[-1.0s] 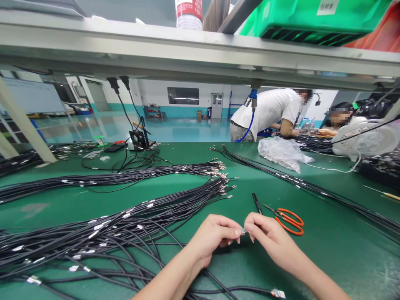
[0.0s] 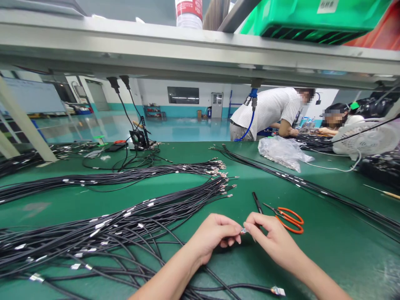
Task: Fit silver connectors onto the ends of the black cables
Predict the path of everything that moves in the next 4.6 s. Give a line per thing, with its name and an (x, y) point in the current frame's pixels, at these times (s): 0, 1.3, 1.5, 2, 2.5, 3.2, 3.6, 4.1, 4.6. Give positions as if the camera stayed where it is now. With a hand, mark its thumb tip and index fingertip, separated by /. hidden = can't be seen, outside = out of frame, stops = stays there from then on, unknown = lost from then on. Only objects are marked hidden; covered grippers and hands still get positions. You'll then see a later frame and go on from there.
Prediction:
black cable with silver connector: (241, 231) (242, 229) (242, 226) (242, 228) (242, 228) (240, 227) (236, 227) (232, 223) (228, 219)
left hand: (243, 230)/(244, 239) (245, 233)/(242, 233) (242, 230)/(242, 230) (245, 230)/(243, 236) (244, 230)/(242, 235) (244, 232)/(240, 230) (229, 233)/(233, 232) (224, 240)/(230, 240) (215, 220)/(218, 216)
right hand: (246, 225)/(251, 239) (246, 220)/(257, 236) (247, 217)/(253, 232) (247, 217)/(254, 235) (245, 216)/(253, 237) (246, 219)/(255, 236) (246, 220)/(255, 234) (240, 287)/(242, 297) (242, 274)/(244, 288)

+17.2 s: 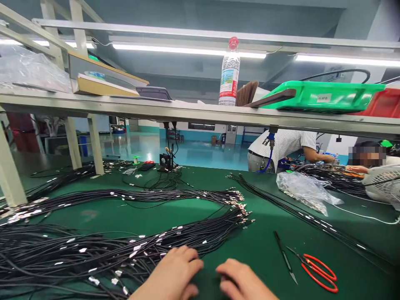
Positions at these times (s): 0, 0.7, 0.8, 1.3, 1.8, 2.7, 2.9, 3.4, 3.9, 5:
black cable with silver connector: hidden (260, 240) (262, 242) (268, 270) (262, 266) (274, 250) stops
left hand: (190, 290)/(203, 274) (252, 248)/(256, 250) (253, 248)/(257, 251) (281, 260)/(273, 257) (277, 255)/(279, 263) (280, 253)/(279, 259) (283, 250)/(276, 261) (281, 252)/(275, 261) (274, 253)/(271, 256) (279, 253)/(276, 259)
right hand: (223, 288)/(213, 277) (277, 235)/(273, 237) (279, 231)/(277, 236) (270, 240)/(272, 255) (275, 238)/(283, 259) (276, 240)/(285, 260) stops

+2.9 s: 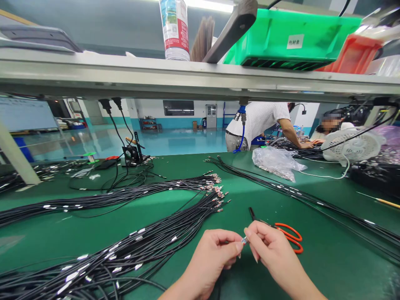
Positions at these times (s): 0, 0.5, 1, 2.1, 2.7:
left hand: (249, 244)/(243, 257) (247, 247)/(242, 258) (241, 248)/(238, 250) (246, 247)/(244, 252) (247, 249)/(245, 253)

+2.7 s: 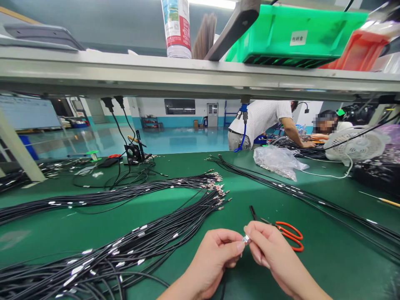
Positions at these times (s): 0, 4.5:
black cable with silver connector: (244, 242) (293, 159)
left hand: (247, 245)/(246, 250) (219, 221)/(214, 187)

